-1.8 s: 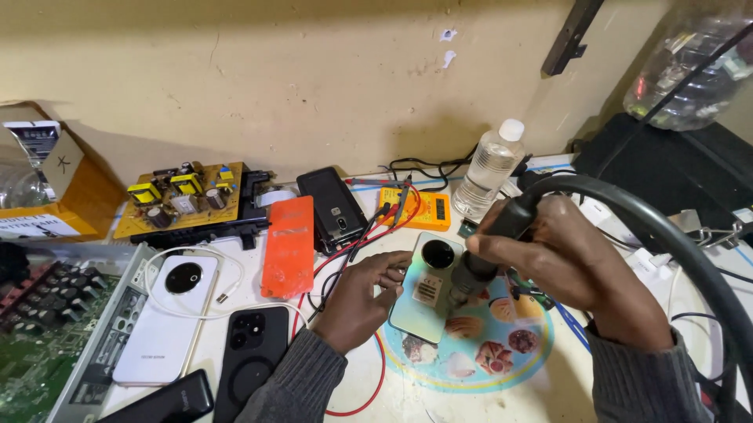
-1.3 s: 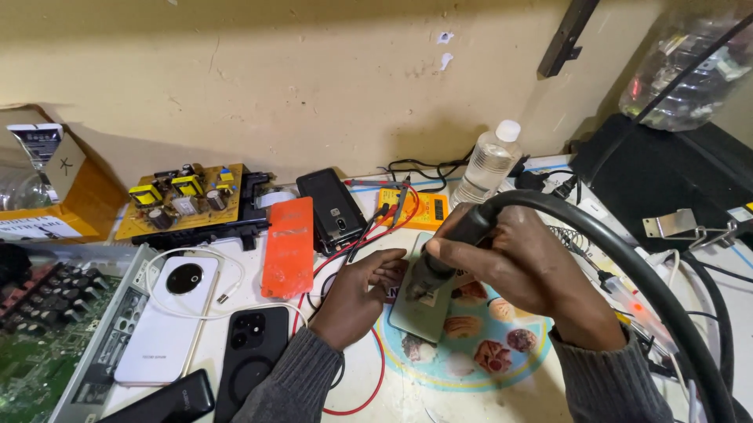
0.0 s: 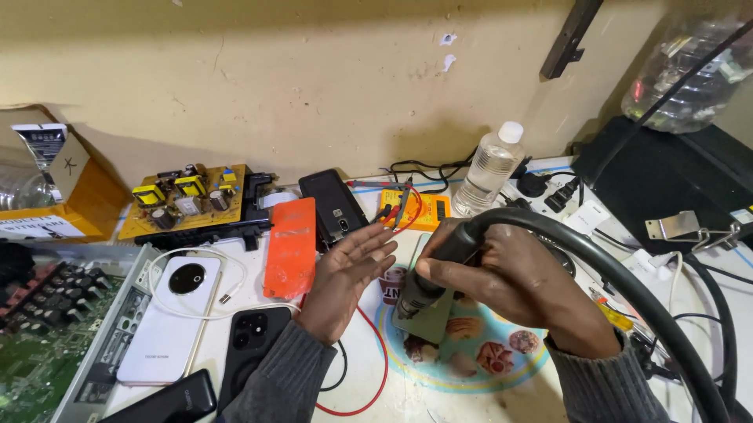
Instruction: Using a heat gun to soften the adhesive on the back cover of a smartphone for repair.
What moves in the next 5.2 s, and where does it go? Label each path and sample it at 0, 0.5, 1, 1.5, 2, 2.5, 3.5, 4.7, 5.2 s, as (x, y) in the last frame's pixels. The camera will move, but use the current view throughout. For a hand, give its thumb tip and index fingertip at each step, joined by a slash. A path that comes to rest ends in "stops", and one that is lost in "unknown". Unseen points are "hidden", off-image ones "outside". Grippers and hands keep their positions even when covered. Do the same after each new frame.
black heat gun with hose: (445, 261) (468, 265) (497, 255) (466, 225) (496, 204) (491, 204) (491, 255) (498, 201) (529, 202)
left hand: (382, 255)/(386, 227) (408, 313)/(425, 268) (410, 296)/(425, 272) (376, 277)/(404, 250) (387, 263)/(396, 237) (342, 227)/(389, 233) (375, 246)/(399, 246) (385, 251)/(401, 245) (386, 253)/(401, 244)
right hand: (418, 268)/(426, 276) (447, 272)/(454, 282) (473, 264)/(481, 274) (452, 221)/(455, 231) (483, 192)/(488, 216) (477, 194)/(480, 211) (466, 265)/(481, 278) (486, 190)/(487, 209) (514, 195)/(532, 221)

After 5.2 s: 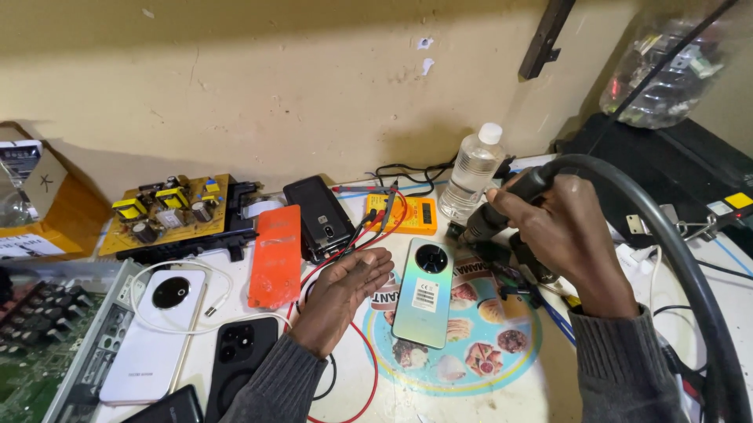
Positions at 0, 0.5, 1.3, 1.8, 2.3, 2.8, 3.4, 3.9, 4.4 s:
black heat gun with hose: (508, 202) (487, 247) (465, 264) (464, 217) (462, 222) (443, 269) (450, 269) (490, 253) (497, 236)
left hand: (371, 257)/(387, 248) (371, 258)/(388, 251) (372, 258)/(390, 250) (374, 259)/(398, 254) (374, 255)/(396, 254) (387, 279)/(390, 254) (391, 302)/(402, 266) stops
right hand: (494, 195)/(513, 221) (465, 255)/(473, 259) (440, 275)/(452, 288) (446, 214)/(449, 225) (447, 215)/(451, 228) (424, 279)/(431, 286) (427, 281)/(436, 287) (465, 264)/(476, 275) (470, 246)/(478, 260)

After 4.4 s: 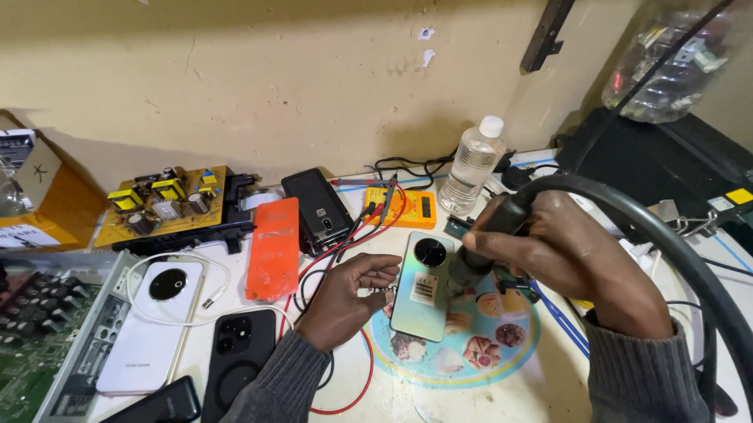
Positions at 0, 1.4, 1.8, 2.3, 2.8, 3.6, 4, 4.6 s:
black heat gun with hose: (495, 230) (446, 249) (439, 261) (490, 239) (505, 197) (501, 197) (497, 223) (449, 261)
right hand: (468, 240)/(476, 254) (422, 256)/(429, 264) (419, 271)/(426, 277) (471, 245)/(478, 254) (491, 189)/(501, 213) (486, 190)/(493, 209) (477, 220)/(494, 234) (430, 271)/(439, 279)

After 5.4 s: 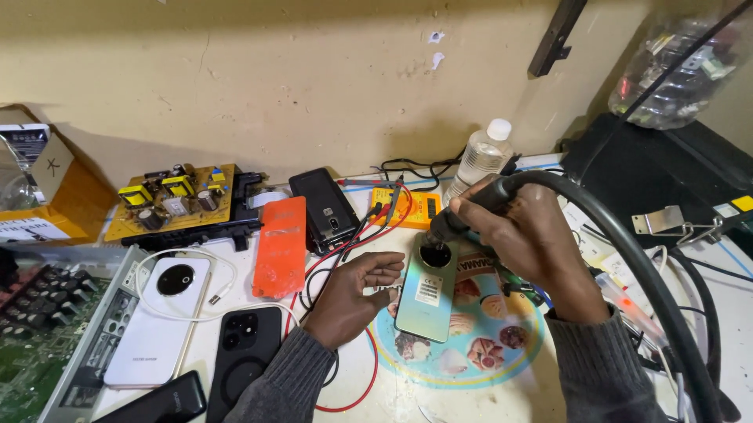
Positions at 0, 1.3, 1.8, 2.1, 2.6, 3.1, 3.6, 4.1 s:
black heat gun with hose: (471, 209) (457, 261) (458, 234) (468, 209) (458, 241) (474, 272) (488, 256) (504, 233)
left hand: (392, 295)/(402, 258) (390, 294)/(409, 265) (380, 297)/(407, 262) (391, 282)/(403, 258) (386, 283)/(402, 258) (415, 311)/(418, 268) (416, 302)/(427, 286) (403, 266)/(418, 258)
right hand: (462, 205)/(459, 209) (441, 270)/(449, 279) (439, 234)/(441, 243) (455, 205)/(456, 210) (437, 244)/(442, 253) (452, 279)/(468, 289) (466, 262)/(475, 274) (485, 232)/(498, 246)

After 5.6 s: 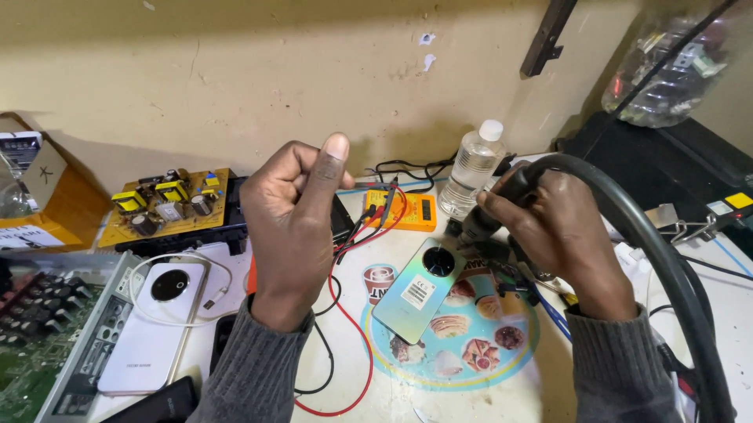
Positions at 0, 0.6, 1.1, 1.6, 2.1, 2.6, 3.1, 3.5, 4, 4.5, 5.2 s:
black heat gun with hose: (497, 204) (437, 238) (466, 209) (446, 227) (445, 228) (417, 251) (483, 201) (448, 229) (435, 264) (422, 256) (426, 241)
left hand: (336, 142)/(342, 189) (279, 117)/(290, 173) (251, 111)/(278, 171) (282, 120)/(289, 194) (341, 177)/(344, 218) (371, 261)/(395, 252) (370, 271)/(398, 262) (378, 281)/(405, 264) (376, 279)/(399, 262) (390, 277)/(403, 269) (386, 272)/(402, 268)
right hand: (485, 197)/(492, 203) (418, 230)/(434, 244) (454, 202)/(460, 212) (428, 225)/(436, 241) (429, 226)/(440, 238) (394, 253)/(406, 267) (469, 194)/(475, 207) (428, 227)/(443, 240) (414, 267)/(427, 276) (402, 256)/(422, 269) (398, 239)/(430, 250)

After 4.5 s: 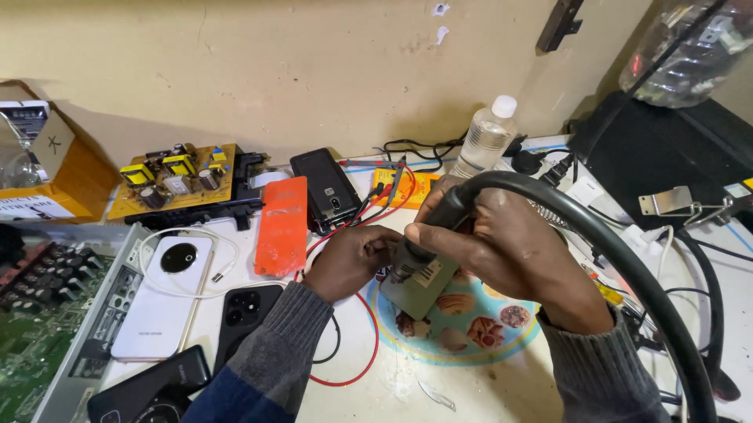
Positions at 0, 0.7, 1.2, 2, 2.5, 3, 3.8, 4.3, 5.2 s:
black heat gun with hose: (432, 229) (436, 214) (429, 210) (483, 180) (437, 215) (482, 177) (524, 181) (466, 233) (445, 248)
left hand: (397, 255)/(410, 247) (393, 250)/(409, 246) (367, 260)/(408, 256) (381, 255)/(409, 248) (369, 261)/(408, 249) (386, 253)/(407, 244) (388, 256)/(405, 245) (393, 256)/(405, 243) (381, 257)/(408, 252)
right hand: (411, 229)/(431, 243) (408, 211)/(440, 223) (407, 205)/(446, 230) (466, 164)/(476, 180) (410, 209)/(428, 222) (462, 166)/(469, 185) (510, 170)/(525, 194) (444, 231)/(462, 240) (426, 252)/(435, 255)

